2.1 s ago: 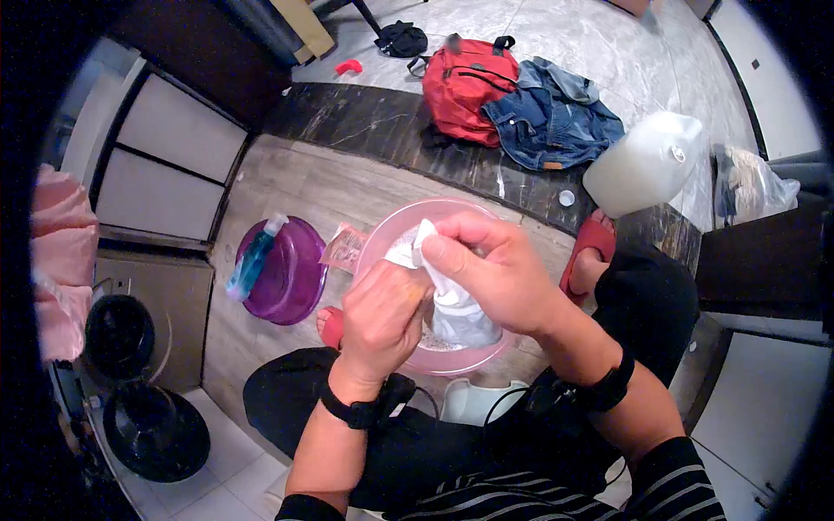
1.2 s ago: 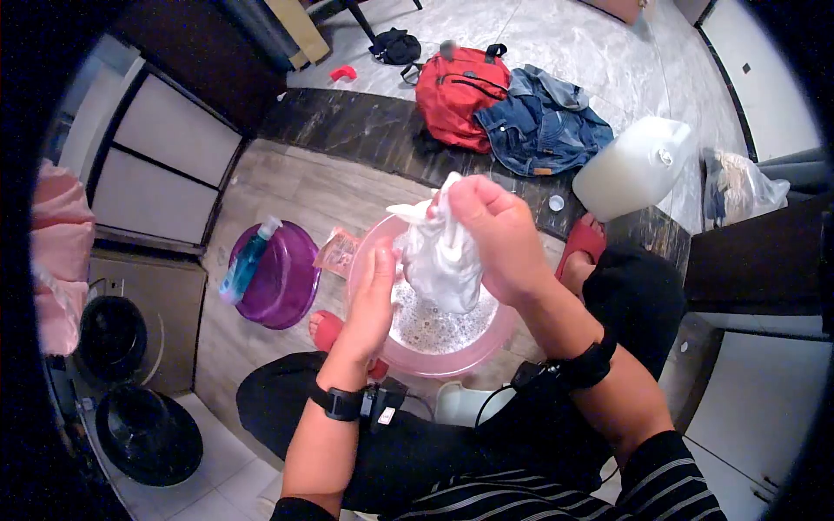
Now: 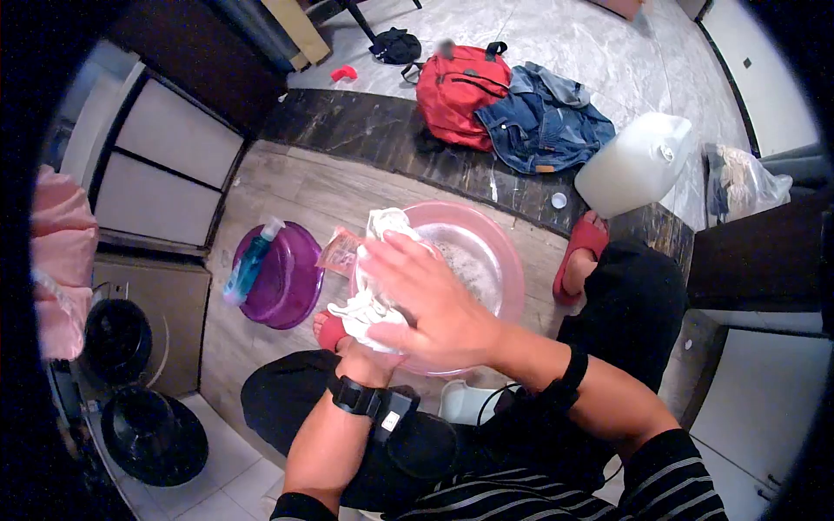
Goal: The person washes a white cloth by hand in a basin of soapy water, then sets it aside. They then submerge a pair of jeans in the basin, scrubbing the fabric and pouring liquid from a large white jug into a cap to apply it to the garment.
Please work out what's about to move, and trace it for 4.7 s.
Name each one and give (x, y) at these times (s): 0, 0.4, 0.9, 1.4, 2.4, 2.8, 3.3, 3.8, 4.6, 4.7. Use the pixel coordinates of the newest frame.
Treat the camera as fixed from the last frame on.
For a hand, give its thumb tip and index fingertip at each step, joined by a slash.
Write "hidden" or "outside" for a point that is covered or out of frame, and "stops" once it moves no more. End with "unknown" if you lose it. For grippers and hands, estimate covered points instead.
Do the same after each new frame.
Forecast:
white cloth: (371, 289) (393, 290) (412, 228) (398, 217) (336, 262) (328, 268) (354, 277) (387, 301) (435, 278) (435, 277)
right hand: (381, 327)/(368, 260) (413, 255)/(412, 232) (509, 152)/(487, 156) (518, 164)/(514, 157) (404, 329)/(410, 311) (405, 296)/(409, 240) (377, 282)/(379, 256) (397, 330)/(395, 311) (438, 328)/(422, 295) (436, 330)/(421, 304)

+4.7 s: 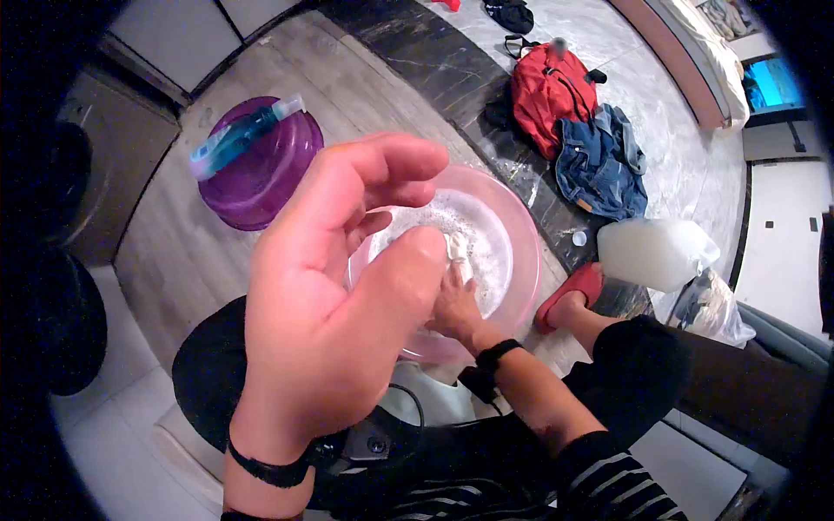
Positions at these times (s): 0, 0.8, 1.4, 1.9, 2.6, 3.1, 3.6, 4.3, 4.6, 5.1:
white cloth: (456, 254) (476, 274) (538, 299) (519, 269) (507, 275) (503, 264) (516, 275) (553, 258) (514, 248) (566, 257)
left hand: (423, 244)/(426, 152) (428, 224)/(431, 167) (474, 220)/(480, 219) (462, 191)/(511, 206) (498, 237)/(524, 255) (489, 246)/(511, 257) (497, 232)/(528, 243) (502, 222)/(487, 214) (502, 215)/(527, 210) (518, 215)/(550, 214)
right hand: (431, 309)/(426, 275) (446, 312)/(440, 297) (574, 310)/(554, 274) (571, 253)/(530, 244) (500, 281)/(510, 263) (503, 248)/(504, 249) (572, 208)/(527, 212) (593, 212)/(548, 216) (626, 218)/(572, 220) (647, 222)/(600, 200)

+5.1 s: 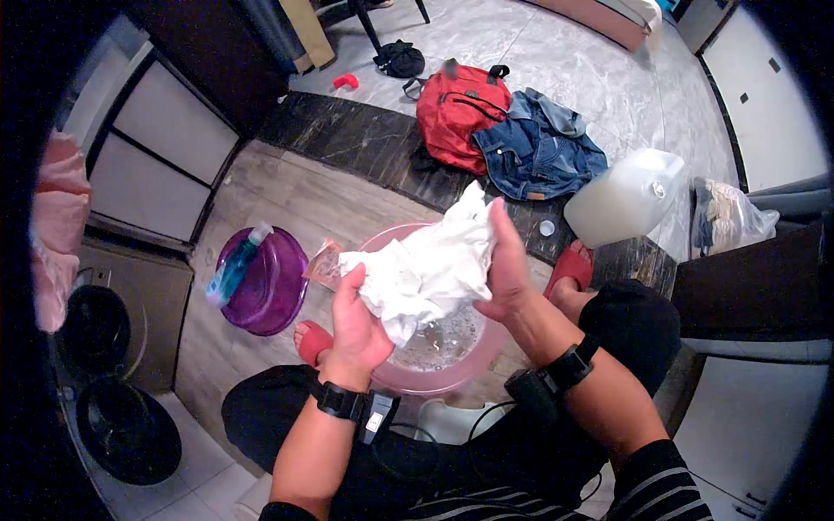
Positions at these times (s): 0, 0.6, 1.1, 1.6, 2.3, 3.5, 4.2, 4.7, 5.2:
white cloth: (427, 270) (390, 286) (407, 288) (381, 284) (395, 277) (419, 265) (427, 251) (390, 267) (402, 266)
left hand: (363, 261)/(410, 242) (345, 263)/(396, 248) (385, 276)/(412, 274) (345, 253)/(386, 242) (368, 251)/(401, 244) (354, 249)/(377, 242) (360, 255)/(404, 249) (330, 248)/(381, 226) (347, 251)/(394, 236)
right hand: (499, 197)/(436, 209) (392, 325)/(396, 270) (396, 277)/(407, 275) (384, 325)/(376, 293) (401, 282)/(407, 265) (470, 213)/(463, 211) (462, 226)/(468, 204) (477, 223)/(464, 224) (432, 274)/(436, 248)

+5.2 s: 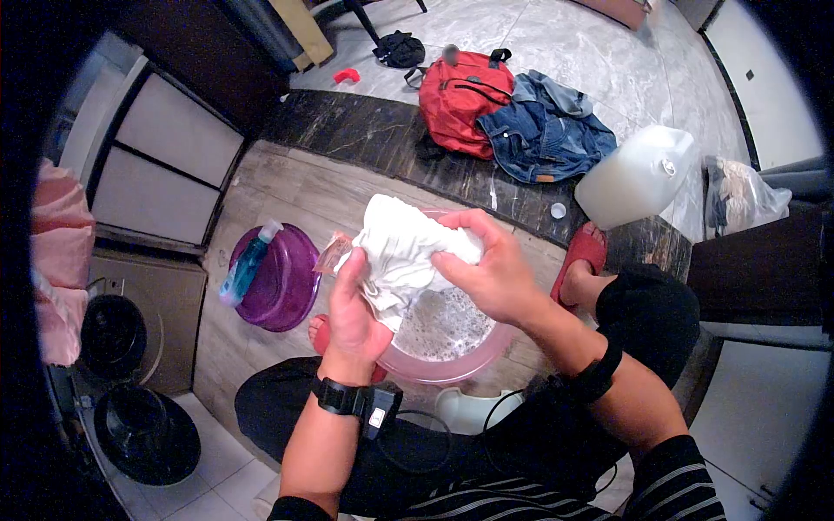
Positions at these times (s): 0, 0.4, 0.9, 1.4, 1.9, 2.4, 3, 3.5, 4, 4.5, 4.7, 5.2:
white cloth: (404, 254) (396, 278) (404, 284) (408, 279) (454, 284) (456, 297) (454, 310) (408, 298) (413, 298) (412, 298) (416, 296) (418, 293)
left hand: (347, 242)/(395, 224) (362, 238)/(384, 239) (380, 256)/(393, 251) (388, 246)/(405, 251) (341, 263)/(346, 254) (323, 275)/(329, 260) (328, 271)/(337, 261) (331, 265)/(344, 256) (361, 258)/(385, 256) (385, 272)/(421, 275) (392, 275)/(419, 280) (391, 273)/(409, 278)
right hand: (435, 261)/(439, 234) (423, 301)/(403, 269) (406, 244)/(404, 254) (395, 239)/(403, 251) (445, 250)/(463, 262) (465, 324)/(456, 314) (453, 335)/(447, 331) (433, 287)/(426, 279) (450, 275)/(429, 282) (399, 288)/(407, 274) (403, 279)/(411, 276) (426, 241)/(408, 264)

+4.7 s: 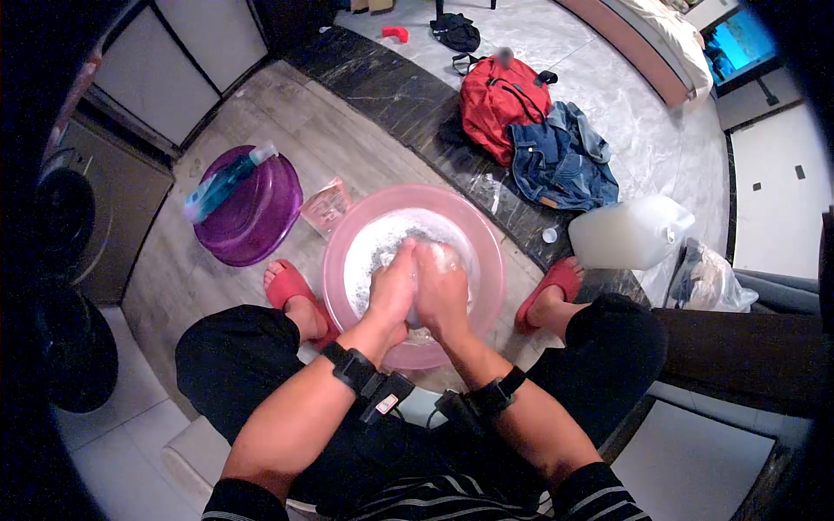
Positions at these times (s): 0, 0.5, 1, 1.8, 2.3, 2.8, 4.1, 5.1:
white cloth: (424, 271) (422, 268) (418, 287) (418, 298) (414, 266) (424, 269) (411, 262) (417, 251)
left hand: (407, 241)/(426, 255) (406, 239)/(415, 250) (397, 257)/(398, 257) (402, 260)/(396, 258) (377, 241)/(376, 260) (403, 224)/(431, 238) (399, 227)/(426, 243) (397, 217)/(412, 216)
right hand: (421, 249)/(424, 249) (448, 219)/(419, 236) (446, 264)/(439, 276) (425, 315)/(436, 305) (450, 245)/(423, 248) (445, 265)/(439, 259) (398, 281)/(404, 250) (441, 238)/(427, 239)

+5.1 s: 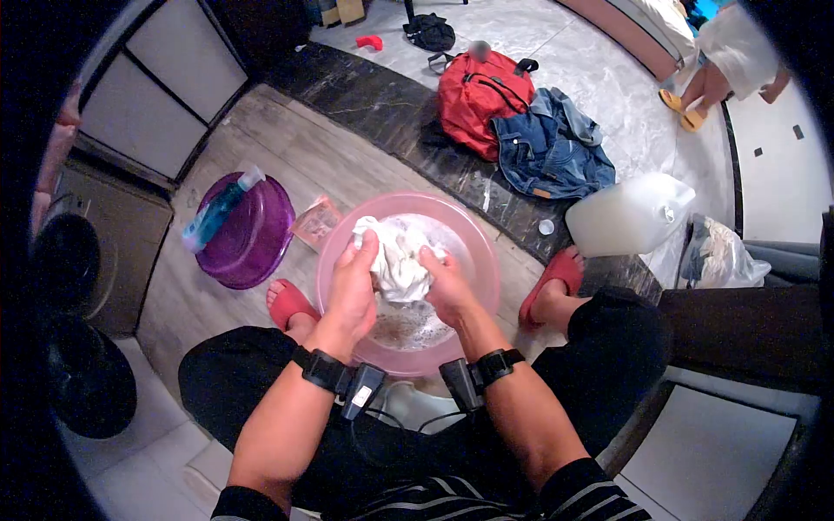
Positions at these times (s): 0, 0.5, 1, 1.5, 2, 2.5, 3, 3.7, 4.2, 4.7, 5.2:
white cloth: (397, 260) (382, 258) (426, 282) (419, 301) (419, 312) (401, 270) (395, 279) (411, 285) (408, 260) (408, 255) (404, 273)
left hand: (367, 230)/(385, 227) (359, 226)/(370, 223) (408, 253)/(402, 247) (397, 252)/(396, 248) (388, 250)/(385, 244) (355, 242)/(387, 252) (364, 237)/(379, 240) (398, 263)/(412, 276) (357, 229)/(379, 234) (342, 230)/(370, 228) (375, 232)/(399, 227)
right hand: (422, 245)/(410, 246) (429, 252)/(437, 252) (429, 277)/(433, 269) (427, 323)/(428, 293) (421, 304)/(427, 305) (436, 238)/(390, 246) (411, 272)/(417, 251) (414, 258)/(416, 264) (446, 236)/(433, 232) (456, 228)/(420, 225) (423, 244)/(406, 246)

